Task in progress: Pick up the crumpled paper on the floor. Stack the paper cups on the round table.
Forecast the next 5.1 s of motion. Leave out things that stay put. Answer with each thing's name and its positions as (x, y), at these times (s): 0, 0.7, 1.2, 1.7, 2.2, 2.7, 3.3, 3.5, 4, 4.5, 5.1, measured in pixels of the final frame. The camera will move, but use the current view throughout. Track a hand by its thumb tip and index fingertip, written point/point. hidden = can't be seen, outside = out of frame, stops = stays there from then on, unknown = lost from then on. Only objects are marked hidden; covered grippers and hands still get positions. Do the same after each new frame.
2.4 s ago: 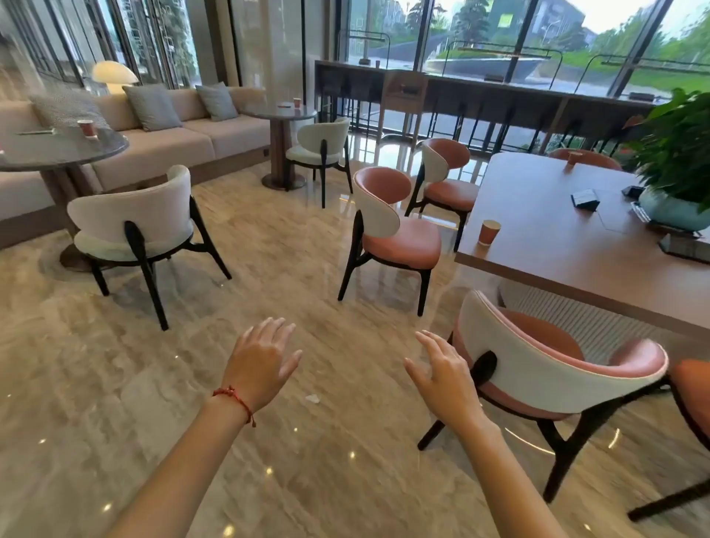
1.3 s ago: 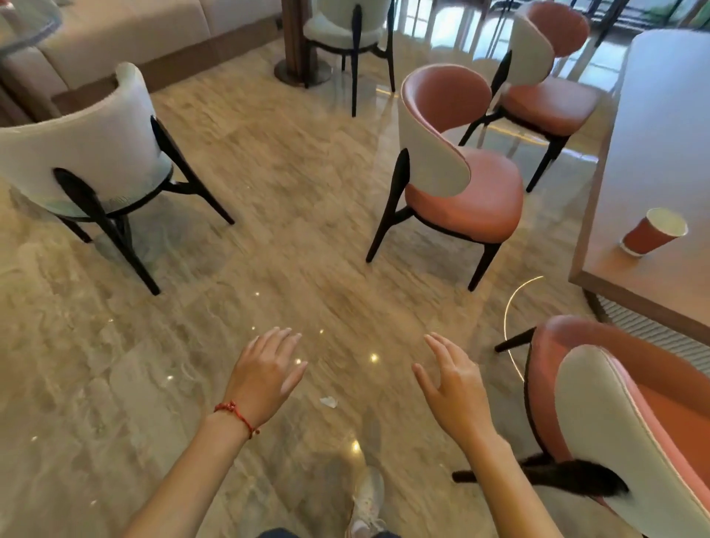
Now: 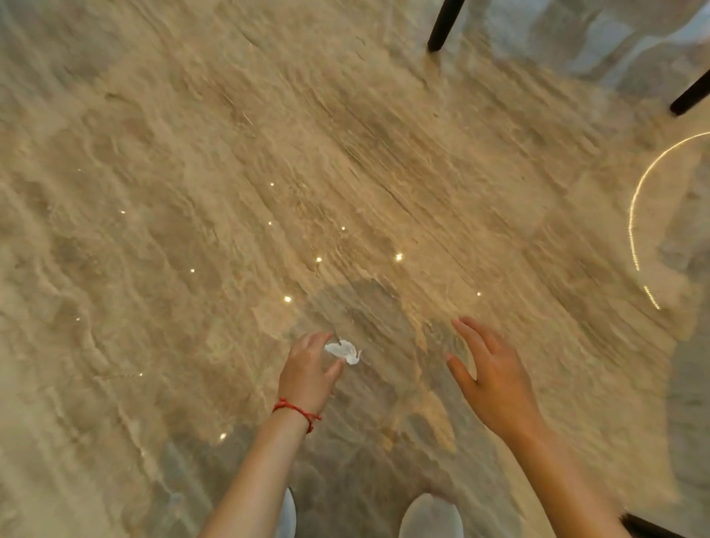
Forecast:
crumpled white paper: (344, 352) (355, 348) (352, 316) hidden hidden hidden hidden hidden hidden hidden hidden
left hand: (342, 357)/(334, 334) (351, 353)/(348, 352) (364, 322)/(358, 320) unknown
right hand: (447, 358)/(452, 323) (431, 352)/(433, 325) (501, 340)/(504, 294) unknown

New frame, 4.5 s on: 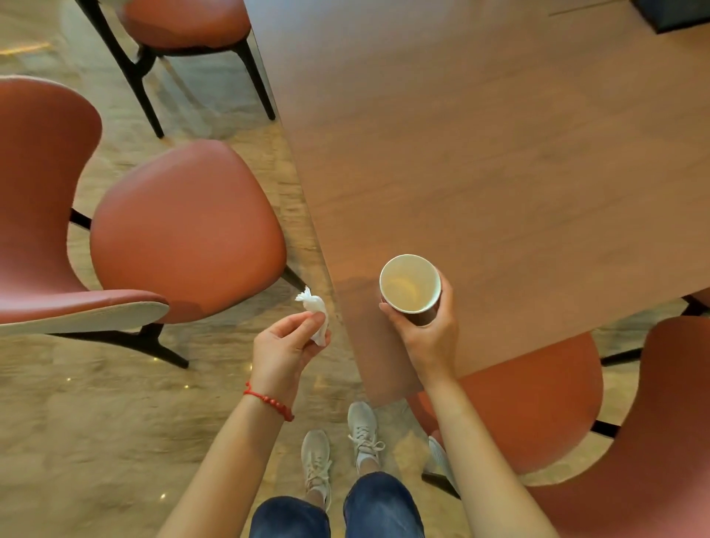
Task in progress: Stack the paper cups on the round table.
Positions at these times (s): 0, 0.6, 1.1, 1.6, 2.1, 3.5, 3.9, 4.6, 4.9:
crumpled white paper: (315, 310) (266, 317) (23, 526) outside hidden hidden hidden hidden hidden
red paper cup: (409, 288) (380, 288) (98, 446) outside hidden hidden hidden hidden hidden
left hand: (323, 315)/(325, 317) (275, 321)/(280, 323) (38, 522)/(37, 516) outside unknown
right hand: (379, 306)/(426, 267) (351, 319)/(390, 261) (95, 502)/(90, 409) outside unknown

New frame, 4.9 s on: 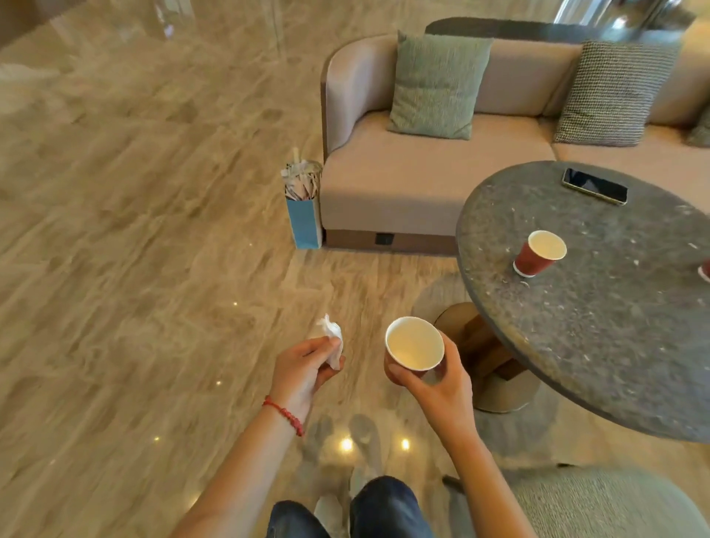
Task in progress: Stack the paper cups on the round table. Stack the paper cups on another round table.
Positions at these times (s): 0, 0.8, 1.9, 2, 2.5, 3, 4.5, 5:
crumpled white paper: (332, 336) (460, 230) (508, 207) (507, 208) (503, 209) (520, 241) outside hidden
red paper cup: (413, 347) (506, 255) (560, 238) (554, 243) (539, 254) (556, 283) outside hidden
red paper cup: (539, 253) (539, 253) (539, 253) (539, 253) (522, 259) (534, 280) outside hidden
left hand: (339, 342)/(341, 345) (462, 233)/(463, 236) (508, 210)/(509, 211) (507, 211)/(507, 212) (503, 214)/(504, 213) (518, 245)/(519, 247) outside unknown
right hand: (387, 371)/(422, 332) (479, 260)/(522, 246) (536, 234)/(580, 239) (529, 239)/(574, 244) (514, 248)/(554, 256) (524, 270)/(565, 287) outside unknown

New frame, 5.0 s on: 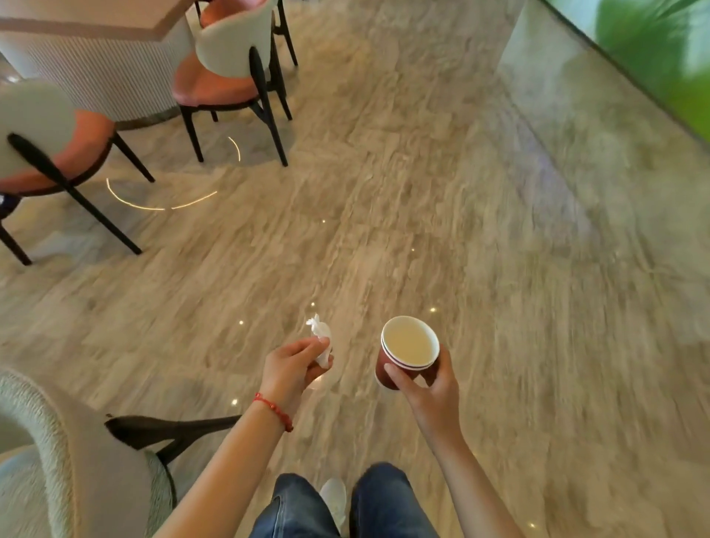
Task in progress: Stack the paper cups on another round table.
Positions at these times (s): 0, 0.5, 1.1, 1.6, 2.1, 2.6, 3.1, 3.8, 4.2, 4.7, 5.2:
crumpled white paper: (321, 335) (326, 212) (247, 143) (152, 149) (53, 135) outside outside outside outside outside hidden
red paper cup: (409, 343) (404, 190) (306, 109) (198, 112) (96, 99) outside outside outside outside outside hidden
red paper cup: (401, 369) (400, 195) (302, 105) (195, 102) (93, 81) outside outside outside outside outside hidden
left hand: (325, 340)/(328, 346) (330, 215)/(332, 219) (251, 144)/(255, 146) (158, 149)/(160, 149) (61, 136)/(62, 132) outside outside outside outside outside unknown
right hand: (383, 369)/(411, 343) (390, 207)/(405, 192) (299, 125)/(307, 112) (202, 134)/(198, 111) (110, 119)/(93, 95) outside outside outside outside outside unknown

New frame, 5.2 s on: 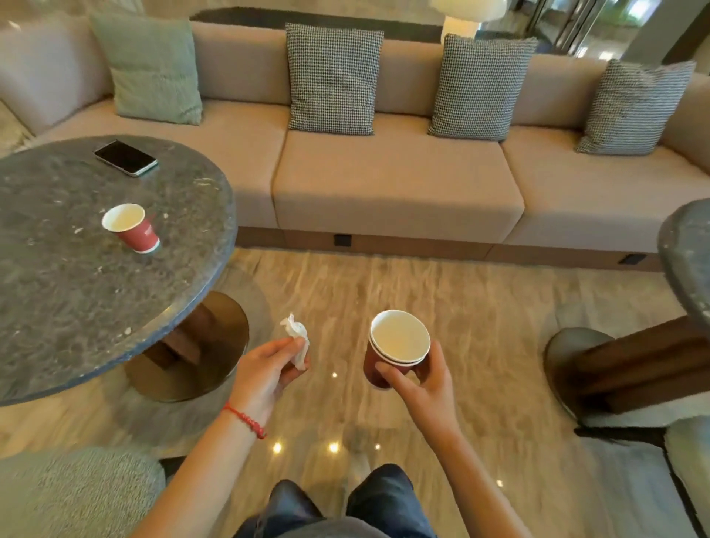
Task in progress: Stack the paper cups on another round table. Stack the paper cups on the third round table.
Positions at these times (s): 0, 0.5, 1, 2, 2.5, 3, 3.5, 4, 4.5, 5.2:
crumpled white paper: (297, 335) (268, 237) (204, 193) (110, 250) (109, 261) (102, 274) (89, 286) (182, 295) (332, 309) (529, 302)
red paper cup: (399, 337) (339, 221) (259, 162) (98, 183) (118, 221) (113, 225) (93, 220) (118, 256) (245, 305) (485, 338)
red paper cup: (388, 365) (335, 241) (259, 179) (119, 193) (136, 224) (132, 229) (115, 224) (143, 249) (256, 291) (471, 322)
red paper cup: (131, 227) (131, 227) (131, 227) (131, 227) (131, 227) (137, 234) (126, 230) (158, 249) (266, 282) (465, 310)
left hand: (301, 340)/(306, 344) (272, 240)/(276, 242) (210, 198)/(214, 191) (118, 251)/(120, 243) (117, 261)/(117, 255) (109, 272)/(110, 267) (94, 282)/(97, 277) (186, 295)/(182, 282) (328, 307)/(322, 301) (525, 303)/(519, 305)
right hand: (375, 370)/(404, 331) (326, 243)/(342, 218) (251, 184)/(262, 158) (118, 204)/(97, 179) (135, 235)/(106, 215) (132, 243)/(105, 217) (121, 235)/(89, 217) (158, 256)/(116, 255) (272, 280)/(244, 315) (474, 307)/(485, 345)

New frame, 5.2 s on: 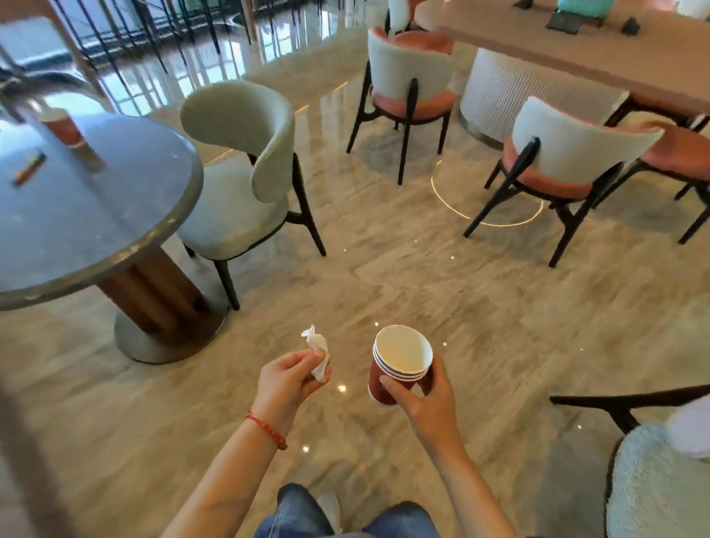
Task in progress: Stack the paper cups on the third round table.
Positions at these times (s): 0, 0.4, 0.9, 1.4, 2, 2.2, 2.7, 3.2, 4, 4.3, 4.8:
crumpled white paper: (317, 347) (253, 308) (253, 259) (274, 174) (355, 127) (380, 101) (396, 65) (379, 29) (309, 10) (273, 4) (227, 5)
red paper cup: (403, 351) (326, 283) (313, 229) (327, 163) (398, 121) (422, 89) (435, 60) (413, 18) outside outside outside
red paper cup: (395, 374) (326, 304) (316, 246) (324, 176) (392, 130) (417, 98) (431, 67) (411, 24) (335, 5) (299, 0) outside
red paper cup: (386, 388) (313, 304) (311, 230) (311, 141) (383, 82) (413, 50) (429, 25) outside outside outside outside
left hand: (322, 350)/(326, 354) (259, 310)/(263, 310) (257, 260)/(259, 261) (277, 176)/(280, 178) (358, 128)/(359, 130) (381, 102)/(384, 104) (399, 68)/(401, 67) (381, 31)/(383, 31) (312, 11)/(313, 11) (276, 7)/(277, 5) (229, 7)/(231, 5)
right hand: (379, 383)/(404, 348) (313, 319)/(327, 284) (308, 258)/(314, 225) (315, 180)/(328, 164) (382, 128)/(399, 125) (409, 95)/(423, 94) (424, 64)/(435, 64) (405, 22)/(414, 22) (333, 9)/outside (297, 5)/outside (248, 1)/outside

